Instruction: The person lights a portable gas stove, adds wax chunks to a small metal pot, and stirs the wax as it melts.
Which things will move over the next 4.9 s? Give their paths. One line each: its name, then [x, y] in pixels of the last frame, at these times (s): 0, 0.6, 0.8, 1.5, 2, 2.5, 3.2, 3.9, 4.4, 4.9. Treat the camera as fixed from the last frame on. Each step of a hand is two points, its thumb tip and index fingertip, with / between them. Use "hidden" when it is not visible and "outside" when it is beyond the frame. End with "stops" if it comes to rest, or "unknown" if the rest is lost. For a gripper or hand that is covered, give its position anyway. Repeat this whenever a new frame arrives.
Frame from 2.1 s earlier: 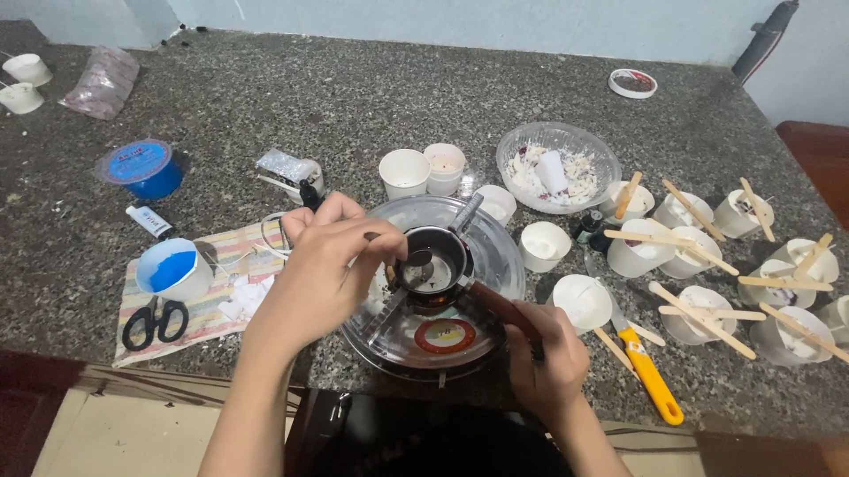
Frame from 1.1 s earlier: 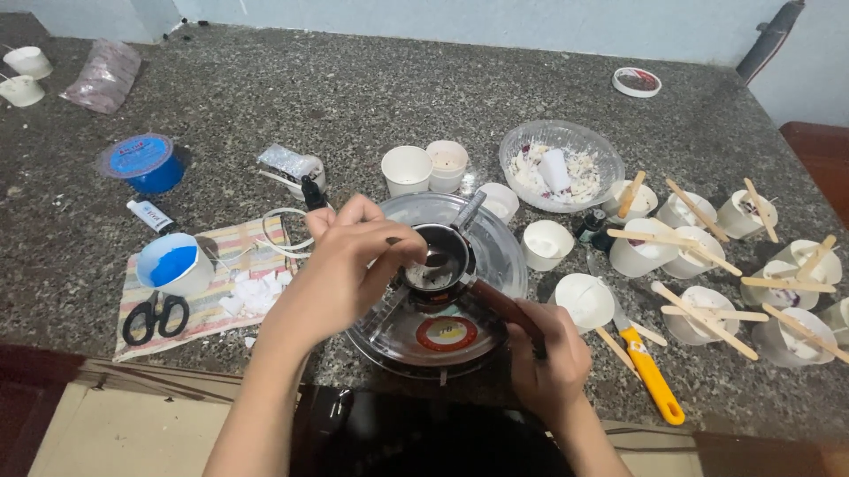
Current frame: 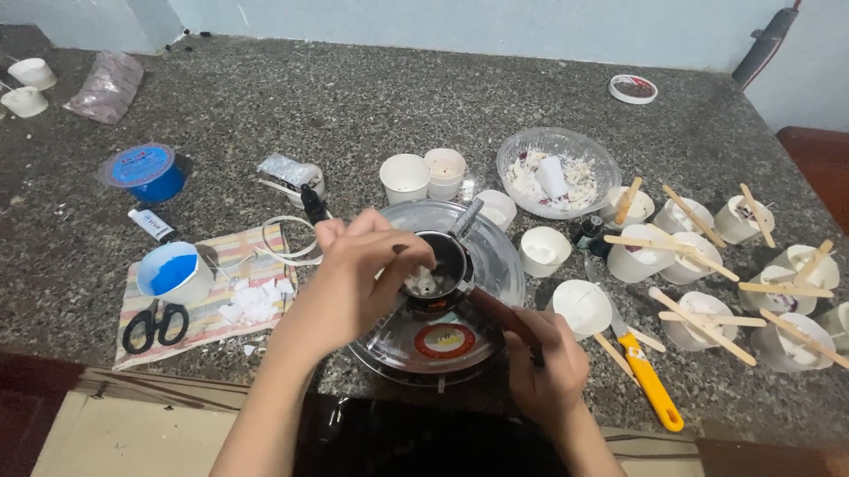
metal spoon: [418, 264] [366, 271] [365, 278] [372, 280] [372, 280] [372, 280] [387, 263] [410, 250] [406, 262] [410, 247]
white wax chunk: hidden hidden hidden [229, 311] [298, 235] [427, 276] [427, 276] hidden hidden hidden
left hand: [417, 263]/[431, 280] [355, 241]/[379, 255] [344, 258]/[352, 245] [233, 326]/[221, 306] [298, 256]/[279, 241] [419, 257]/[413, 246] [375, 265]/[375, 246] [406, 223]/[421, 243] [396, 239]/[405, 260] [401, 224]/[411, 250]

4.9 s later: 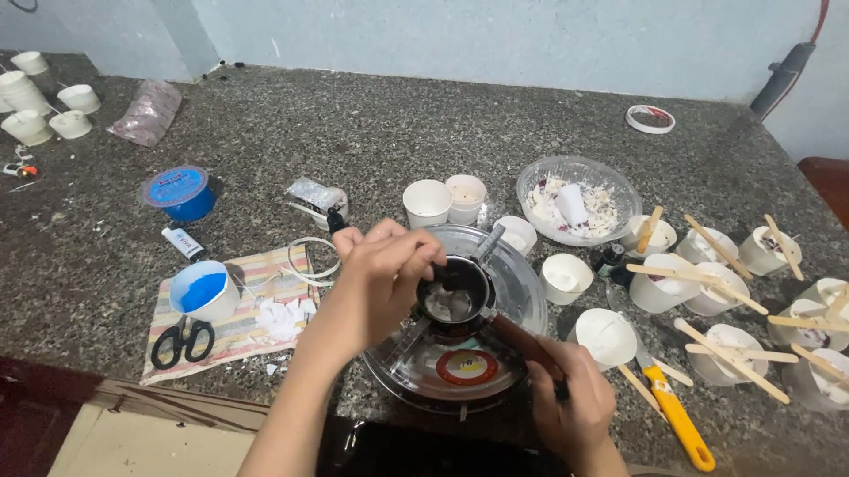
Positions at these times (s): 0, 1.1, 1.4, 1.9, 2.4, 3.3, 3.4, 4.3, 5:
metal spoon: [439, 276] [423, 261] [416, 261] [417, 256] [416, 266] [432, 269] [432, 273] [434, 276] [454, 293]
left hand: [428, 251]/[435, 277] [388, 219]/[411, 242] [390, 218]/[410, 241] [391, 219]/[413, 247] [399, 233]/[416, 263] [412, 249]/[431, 268] [415, 251]/[431, 274] [427, 267]/[432, 284] [462, 281]/[459, 296]

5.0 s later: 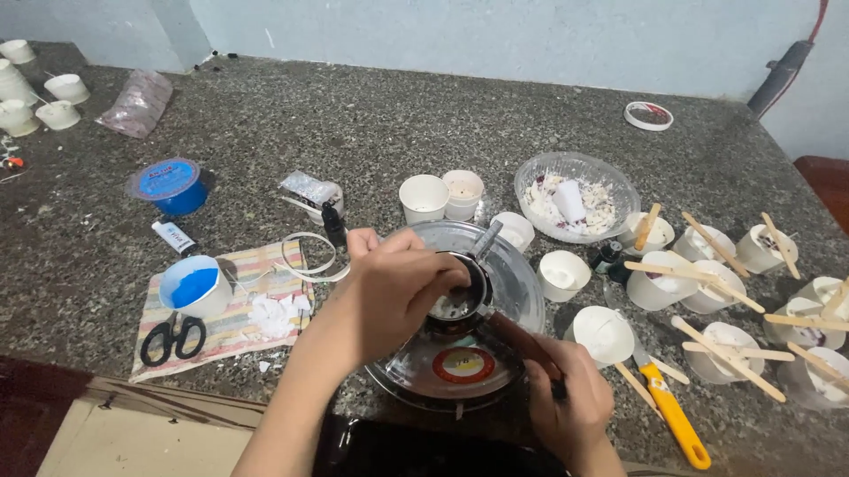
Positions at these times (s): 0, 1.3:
left hand: [456, 277]/[453, 292] [426, 257]/[423, 297]

